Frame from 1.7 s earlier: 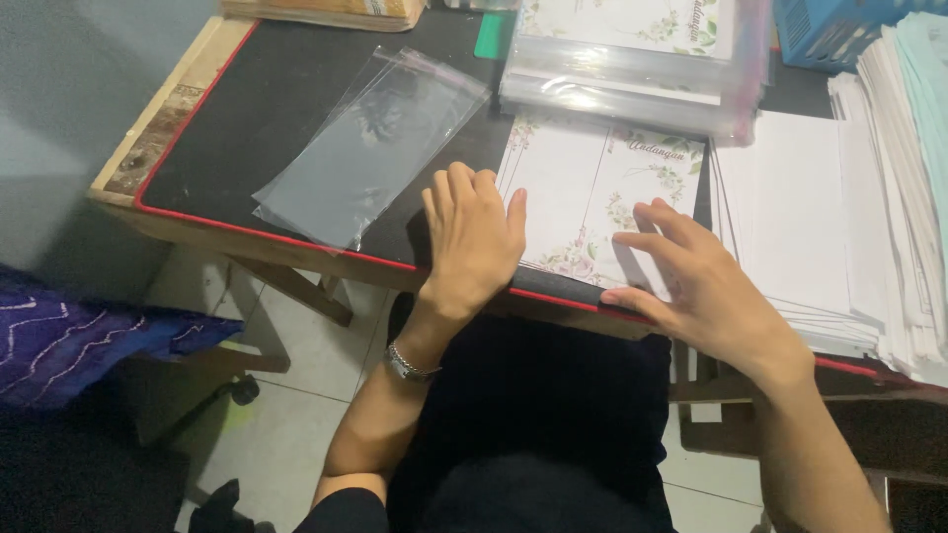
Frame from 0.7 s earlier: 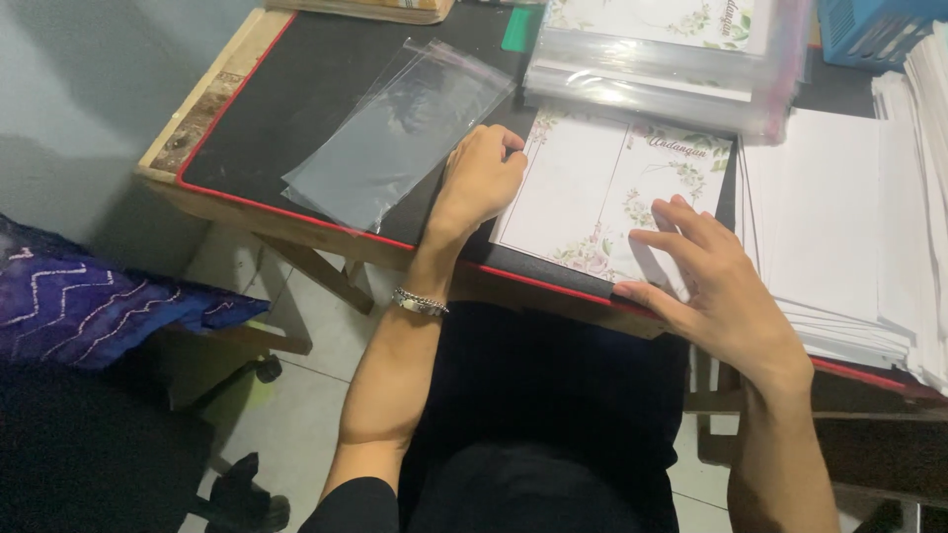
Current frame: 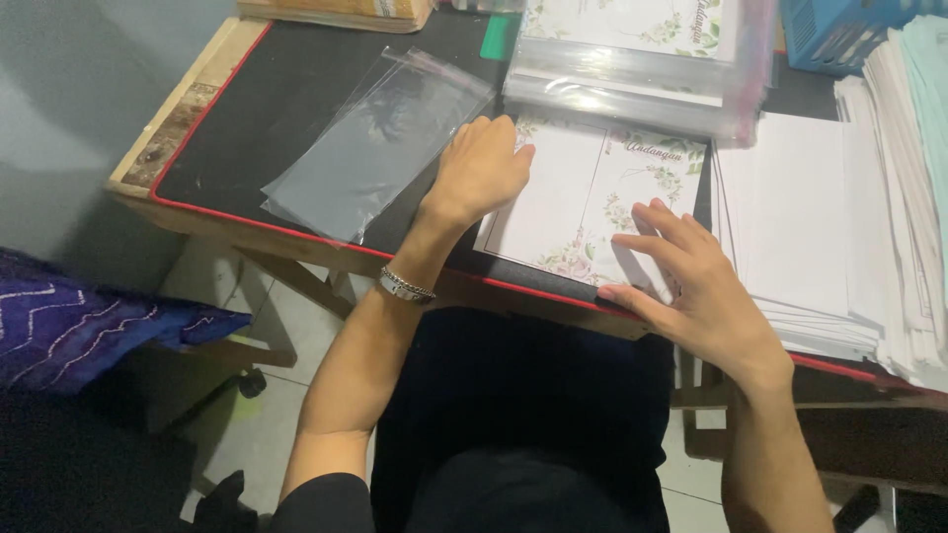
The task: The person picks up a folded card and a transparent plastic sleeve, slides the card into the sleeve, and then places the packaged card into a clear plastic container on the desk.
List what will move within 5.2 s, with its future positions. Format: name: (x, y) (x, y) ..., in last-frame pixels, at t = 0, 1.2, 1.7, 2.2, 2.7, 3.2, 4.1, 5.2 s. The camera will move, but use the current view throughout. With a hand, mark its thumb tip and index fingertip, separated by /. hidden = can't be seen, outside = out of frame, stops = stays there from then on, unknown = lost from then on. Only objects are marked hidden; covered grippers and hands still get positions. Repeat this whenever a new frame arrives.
left hand: (526, 148)/(503, 153) (501, 261)/(495, 213) (494, 244)/(482, 209) (525, 264)/(495, 211) (517, 272)/(503, 233) (515, 276)/(495, 232) (488, 262)/(462, 232) (506, 285)/(496, 232)
right hand: (609, 296)/(612, 248) (567, 278)/(563, 252) (582, 262)/(586, 236) (610, 162)/(614, 135) (639, 160)/(661, 149) (639, 152)/(657, 145) (574, 265)/(574, 196) (640, 278)/(610, 254)

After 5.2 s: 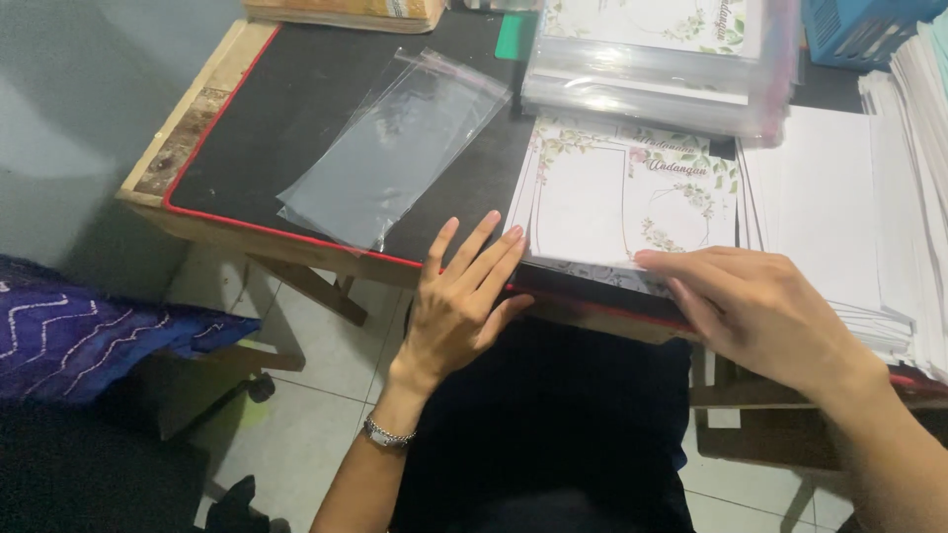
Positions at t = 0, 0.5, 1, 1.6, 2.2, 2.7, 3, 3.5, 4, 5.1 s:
floral invitation card: (628, 207) (623, 184) (621, 181) (613, 182) (608, 215) (604, 217) (608, 221) (583, 226) (597, 205) (650, 286)
stack of unfolded floral cards: (619, 210) (619, 210) (619, 210) (610, 204) (605, 230) (594, 234) stops
left hand: (533, 293)/(522, 239) (531, 285)/(524, 259) (530, 282)/(526, 279) (530, 286)/(518, 287) (518, 305)/(516, 308) (528, 299)/(529, 289) (532, 304)/(554, 290) (527, 304)/(545, 294) (493, 293)/(517, 246) (555, 333)/(563, 292)
right hand: (674, 286)/(644, 261) (620, 290)/(640, 272) (615, 294)/(651, 273) (600, 295)/(621, 263) (623, 325)/(625, 310) (637, 297)/(611, 270) (625, 319)/(616, 304) (660, 298)/(640, 276) (734, 281)/(675, 237) (705, 278)/(713, 228)

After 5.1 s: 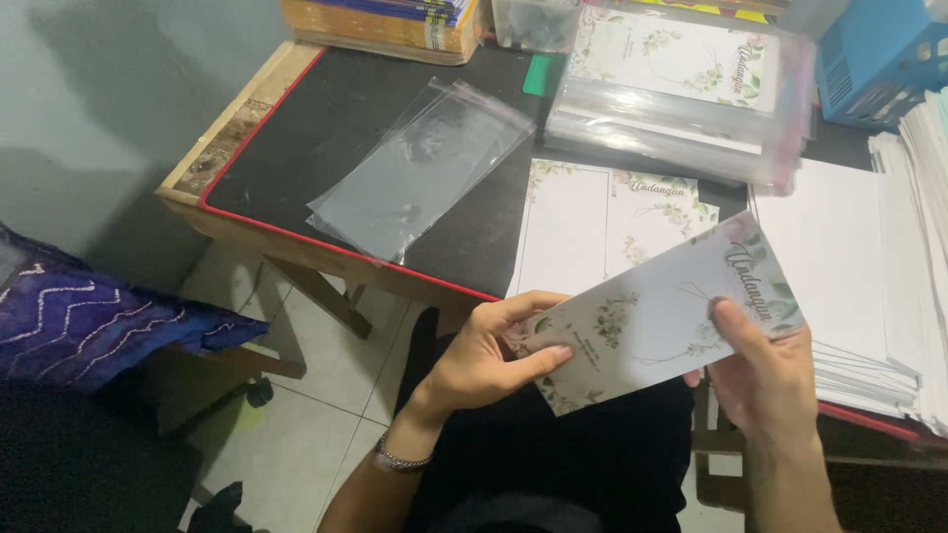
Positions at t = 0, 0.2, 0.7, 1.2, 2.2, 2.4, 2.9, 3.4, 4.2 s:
floral invitation card: (664, 314) (671, 317) (703, 295) (696, 298) (704, 291) (713, 271) (736, 264) (759, 256) (764, 264)
transparent plastic sleeve: (422, 173) (422, 173) (422, 173) (426, 172) (437, 148) (490, 124) (513, 239) (505, 322) (545, 309)
left hand: (569, 352)/(579, 314) (578, 334)/(593, 311) (468, 190)/(458, 157) (452, 182)/(446, 183) (451, 189)/(475, 149) (471, 170)/(478, 151) (480, 236)/(467, 159) (532, 272)/(553, 242) (553, 270)/(562, 242)
right hand: (717, 311)/(726, 264) (683, 312)/(698, 291) (715, 289)/(761, 236) (702, 297)/(737, 247) (707, 289)/(720, 272) (686, 290)/(735, 349) (711, 287)/(718, 310) (725, 285)/(753, 323) (717, 275)/(721, 327)

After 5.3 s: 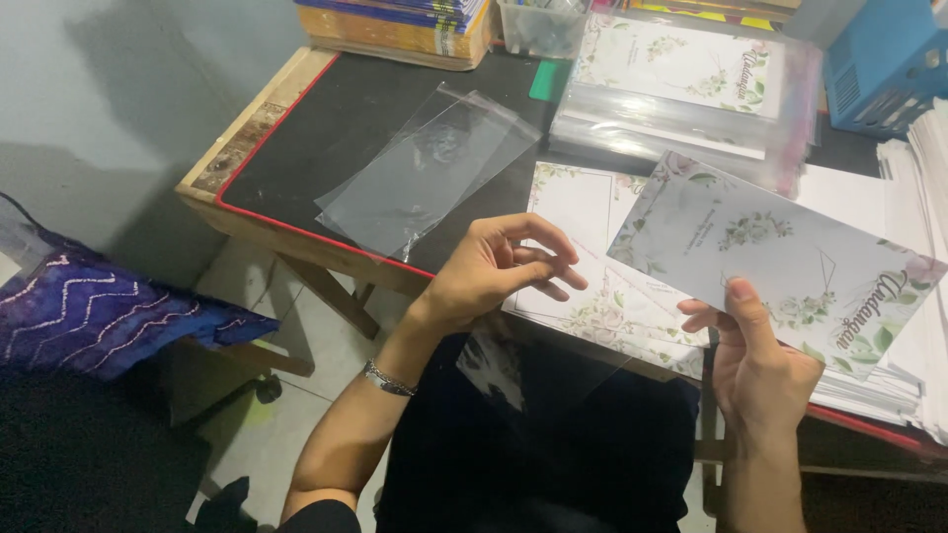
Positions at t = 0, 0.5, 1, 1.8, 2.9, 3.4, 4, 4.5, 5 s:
floral invitation card: (770, 262) (774, 262) (777, 264) (774, 258) (761, 269) (852, 270) (860, 259) (798, 267) (763, 255)
transparent plastic sleeve: (563, 314) (559, 309) (559, 305) (555, 305) (646, 370) (606, 335) (469, 276) (525, 337) (549, 317)
left hand: (566, 267)/(569, 259) (572, 268)/(578, 261) (564, 278)/(576, 264) (571, 268)/(574, 259) (678, 387)/(653, 335) (591, 376)/(606, 366) (426, 262)/(426, 178) (551, 277)/(566, 229) (584, 274)/(594, 252)
right hand: (730, 283)/(736, 308) (735, 285)/(736, 307) (739, 286)/(753, 318) (749, 288)/(751, 319) (745, 301)/(745, 276) (837, 320)/(837, 279) (867, 319)/(876, 269) (790, 302)/(819, 389) (729, 276)/(732, 304)

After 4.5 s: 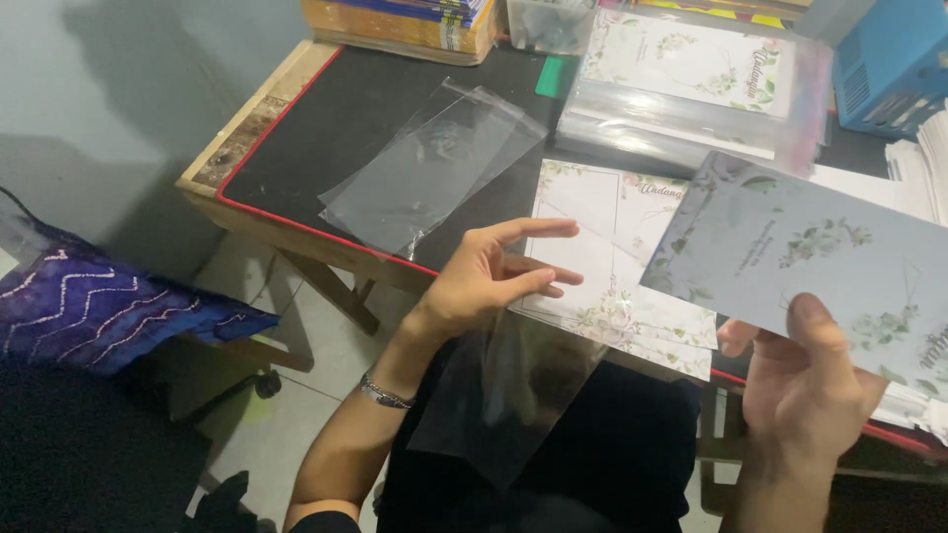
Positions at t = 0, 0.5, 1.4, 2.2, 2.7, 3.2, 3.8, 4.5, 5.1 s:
floral invitation card: (807, 269) (771, 257) (771, 257) (715, 277) (691, 300) (664, 296) (608, 313) (584, 323) (594, 287)
transparent plastic sleeve: (530, 338) (555, 317) (552, 313) (565, 311) (564, 324) (570, 328) (572, 331) (566, 334) (583, 301)
left hand: (558, 277)/(573, 228) (591, 274)/(601, 252) (588, 274)/(599, 236) (585, 287)/(598, 236) (582, 309)/(606, 257) (585, 315)/(608, 241) (582, 310)/(592, 254) (594, 331)/(599, 255) (577, 307)/(574, 253)
right hand: (799, 305)/(826, 392) (737, 277)/(739, 306) (734, 278)/(743, 309) (690, 301)/(699, 304) (675, 324)/(696, 305) (750, 286)/(790, 255) (706, 265)/(718, 249) (660, 288)/(670, 281) (683, 225)/(677, 202)

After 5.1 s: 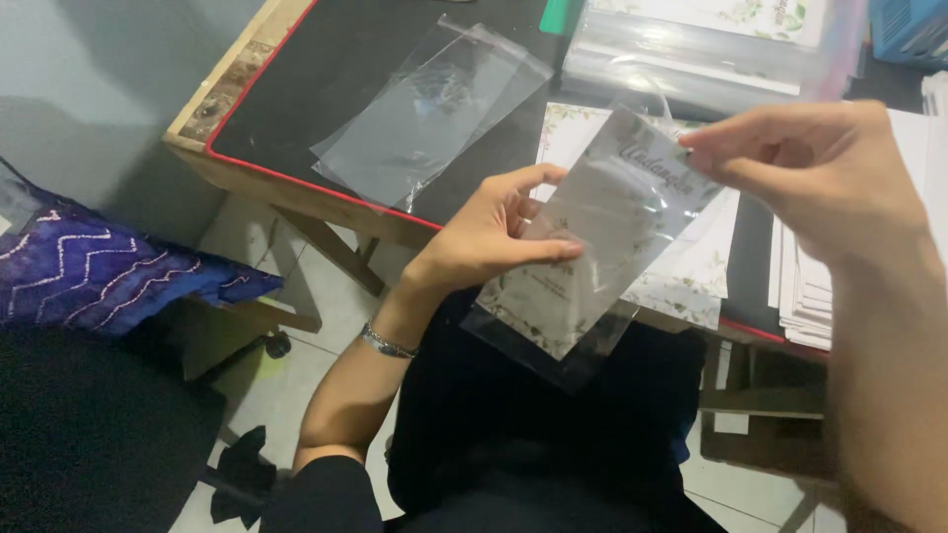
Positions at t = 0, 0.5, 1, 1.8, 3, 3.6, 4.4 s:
floral invitation card: (598, 234) (592, 215) (584, 217) (582, 164) outside outside outside
transparent plastic sleeve: (587, 249) (589, 218) (584, 214) (582, 143) outside outside outside
left hand: (580, 255)/(578, 199) (583, 212)/(576, 142) (585, 206)/(577, 137) (570, 153)/(547, 102) (605, 74)/(591, 37) outside outside
right hand: (696, 164)/(691, 138) (661, 117)/(654, 98) (657, 124)/(645, 107) (653, 122)/(629, 93) outside outside (758, 26)/outside

